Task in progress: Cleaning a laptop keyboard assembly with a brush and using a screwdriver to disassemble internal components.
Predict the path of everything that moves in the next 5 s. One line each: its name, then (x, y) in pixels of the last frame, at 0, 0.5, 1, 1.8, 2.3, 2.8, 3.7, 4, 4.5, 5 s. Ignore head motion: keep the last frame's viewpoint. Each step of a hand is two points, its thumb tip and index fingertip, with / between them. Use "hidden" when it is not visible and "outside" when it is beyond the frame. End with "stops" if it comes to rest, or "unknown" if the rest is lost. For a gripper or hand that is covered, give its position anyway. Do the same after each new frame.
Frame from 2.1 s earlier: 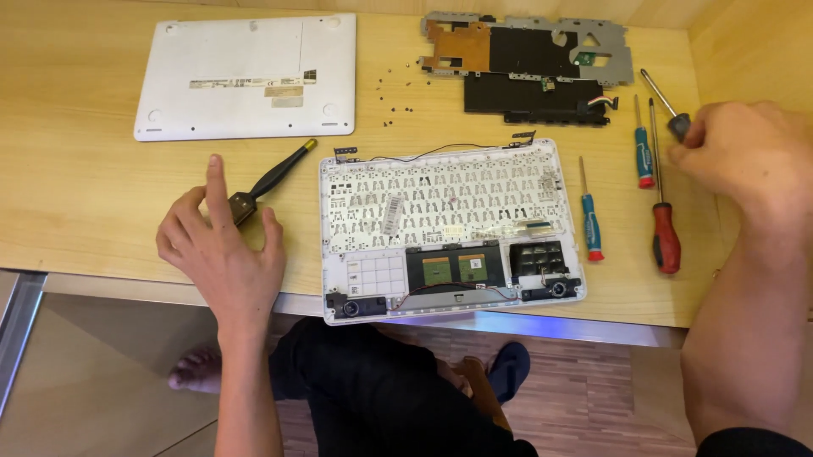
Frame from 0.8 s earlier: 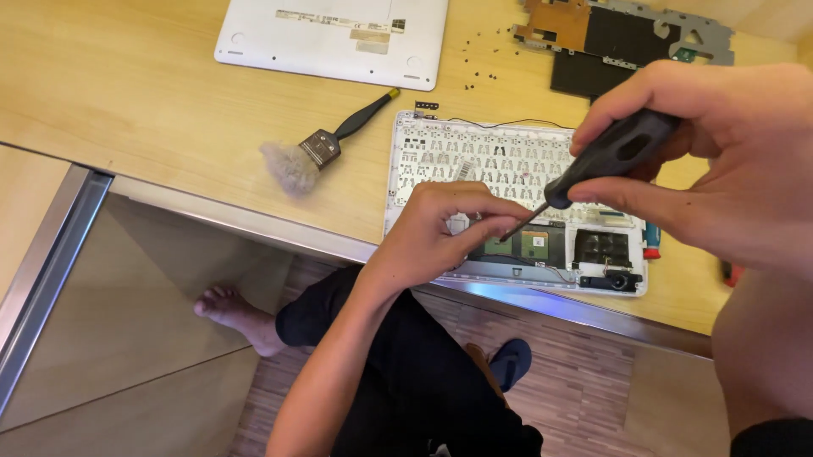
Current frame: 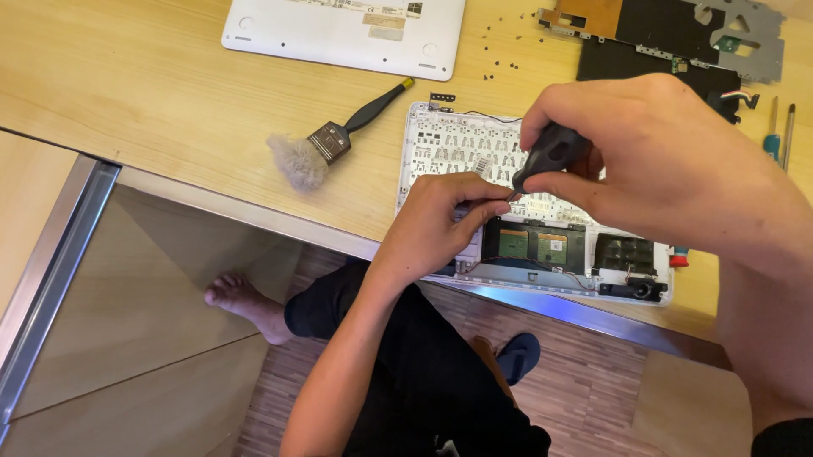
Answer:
black-handled screwdriver: (544, 157) (540, 167) (541, 154) outside outside stops
red-handled long screwdriver: (788, 140) (788, 140) (788, 140) (788, 140) outside outside (576, 132) (577, 137) (581, 146) (590, 146)
left hand: (510, 205)/(517, 197) (505, 205)/(520, 203) (511, 208)/(511, 212) (516, 196)/(526, 172) (510, 197)/(525, 174) (501, 191)/(508, 129) (516, 211)/(534, 199) (517, 209)/(525, 206) stops
right hand: (533, 188)/(536, 153) (550, 179)/(528, 181) (516, 167)/(510, 106) (797, 192)/outside (790, 268)/(812, 256) outside (551, 115)/(592, 107) (550, 136)/(587, 109) (546, 172)/(581, 144) (550, 175)/(598, 145)

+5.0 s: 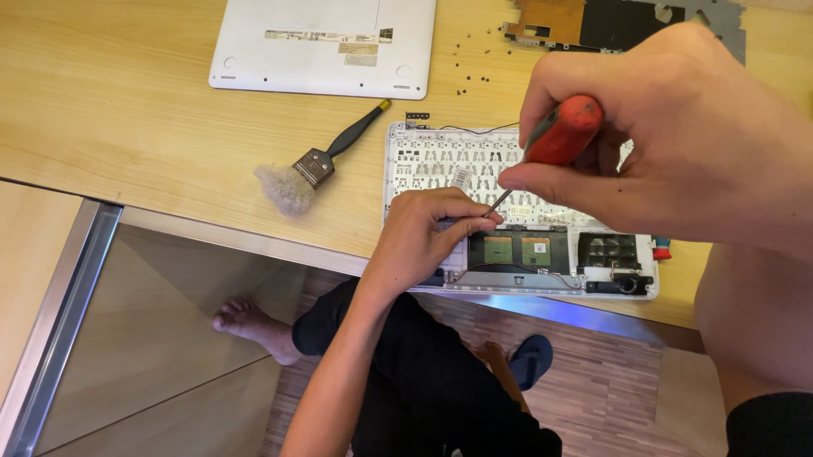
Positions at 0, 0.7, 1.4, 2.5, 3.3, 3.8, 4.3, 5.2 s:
red-handled long screwdriver: (533, 159) (526, 157) (500, 191) (510, 176) (504, 194) (501, 192) (497, 191) (542, 150)
left hand: (493, 221)/(501, 219) (488, 217)/(501, 215) (489, 216)/(501, 220) (494, 217)/(507, 226) (493, 214)/(506, 224) (507, 229)/(512, 211) (508, 223)/(504, 211) (499, 218)/(512, 203)
right hand: (509, 186)/(548, 155) (517, 171)/(543, 132) (577, 162)/(531, 192) (503, 173)/(498, 135) (484, 178)/(490, 138) unknown

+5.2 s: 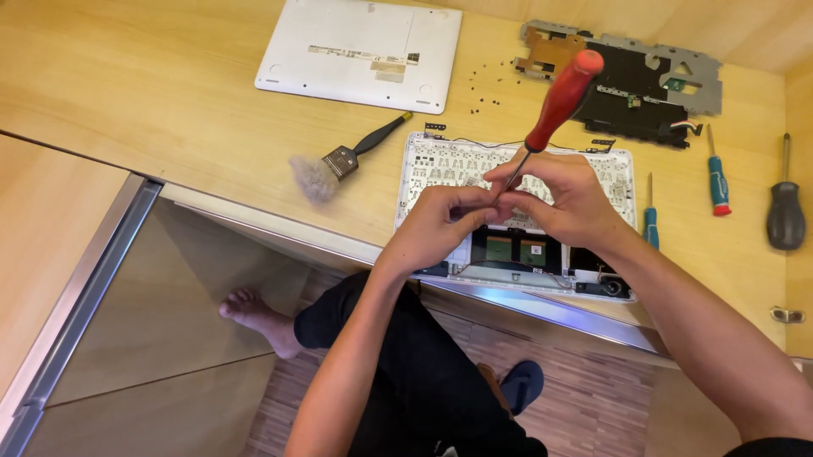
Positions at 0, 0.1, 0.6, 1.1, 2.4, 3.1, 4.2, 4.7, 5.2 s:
red-handled long screwdriver: (539, 140) (535, 140) (596, 130) (654, 107) (646, 71) (573, 140) (572, 160) (580, 154) (563, 150)
left hand: (501, 213)/(513, 202) (502, 213)/(513, 204) (491, 197)/(501, 186) (468, 231)/(475, 222) (454, 89)/(456, 90) (525, 222)/(532, 214) (523, 224)/(526, 223) (527, 222)/(535, 221) (526, 221)/(529, 225)
right hand: (496, 198)/(491, 183) (495, 201)/(489, 184) (516, 177)/(505, 185) (557, 141)/(540, 153) (562, 133)/(551, 142) (525, 190)/(522, 202) (520, 204)/(520, 211) (623, 146)/(605, 103) (574, 145)/(611, 153)

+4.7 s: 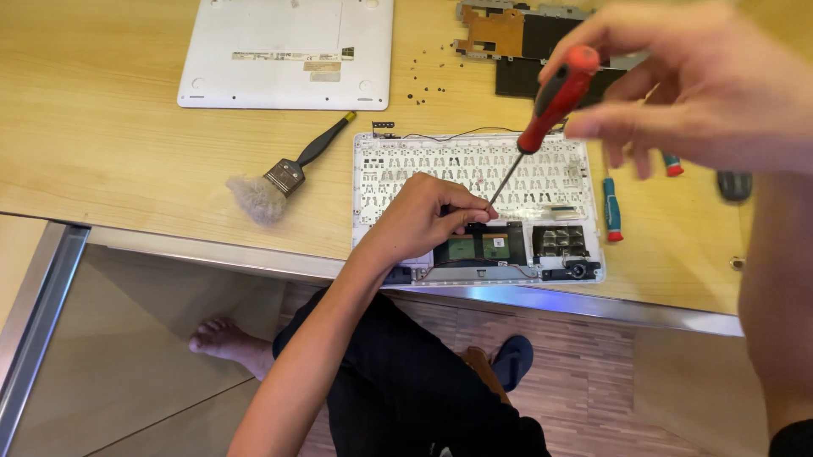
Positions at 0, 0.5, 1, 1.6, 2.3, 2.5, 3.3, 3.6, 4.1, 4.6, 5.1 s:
red-handled long screwdriver: (531, 142) (511, 142) (525, 156) (504, 183) (497, 118) (565, 132) (547, 121) (538, 129) (509, 119) (525, 150) (530, 135)
left hand: (488, 217)/(497, 214) (488, 216)/(492, 219) (484, 214)/(501, 226) (503, 223)/(493, 226) (491, 224)/(488, 204) (484, 218)/(497, 209) (486, 215)/(495, 204) (486, 219)/(487, 219) (481, 216)/(475, 217) (489, 229)/(475, 216) (490, 227)/(483, 216)
right hand: (572, 131)/(548, 87) (523, 134)/(560, 140) (498, 150)/(540, 162) (545, 114)/(500, 134) (471, 201)/(474, 192) (498, 206)/(486, 199) (496, 195)/(492, 199) (489, 198)/(481, 199) (479, 197)/(460, 187) (479, 212)/(472, 203) (473, 201)/(468, 191)

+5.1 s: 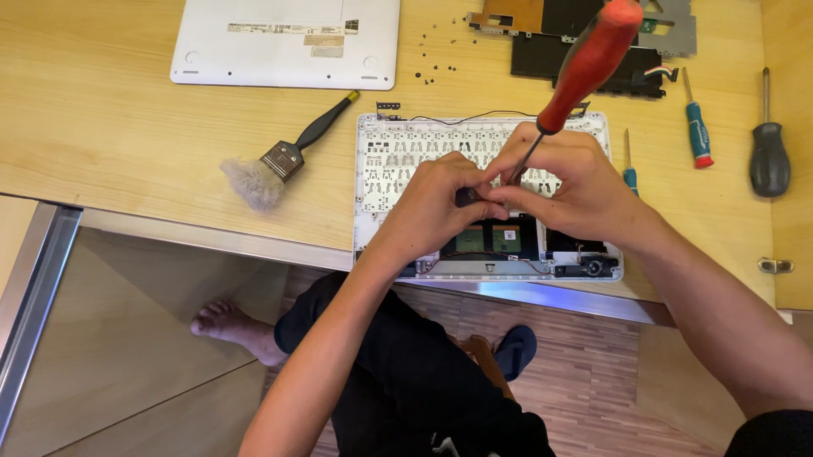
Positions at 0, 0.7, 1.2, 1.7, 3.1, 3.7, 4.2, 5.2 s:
red-handled long screwdriver: (553, 119) (655, 56) (683, 54) (684, 46) (612, 131) (632, 146) (567, 173) (576, 184)
left hand: (503, 219)/(496, 207) (487, 212)/(493, 199) (475, 216)/(482, 220) (390, 88)/(404, 92) (549, 206)/(554, 209) (546, 211)/(557, 208) (551, 209)/(578, 186) (559, 217)/(559, 213)
right hand: (487, 191)/(482, 180) (539, 142)/(538, 125) (554, 108)/(557, 95) (567, 105)/(564, 100) (599, 115)/(628, 107) (605, 164)/(616, 144) (660, 125)/(650, 173) (622, 155)/(620, 173)

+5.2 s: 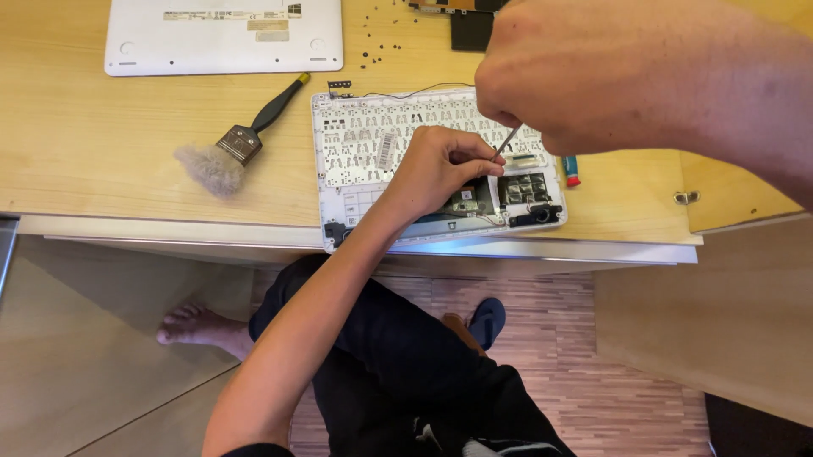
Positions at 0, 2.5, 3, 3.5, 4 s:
red-handled long screwdriver: (513, 132) (539, 81) (534, 81) (526, 80) (509, 131)
left hand: (504, 170)/(504, 166) (498, 156)/(508, 159) (480, 157)/(492, 175) (490, 155)/(506, 159) (490, 158)/(506, 165)

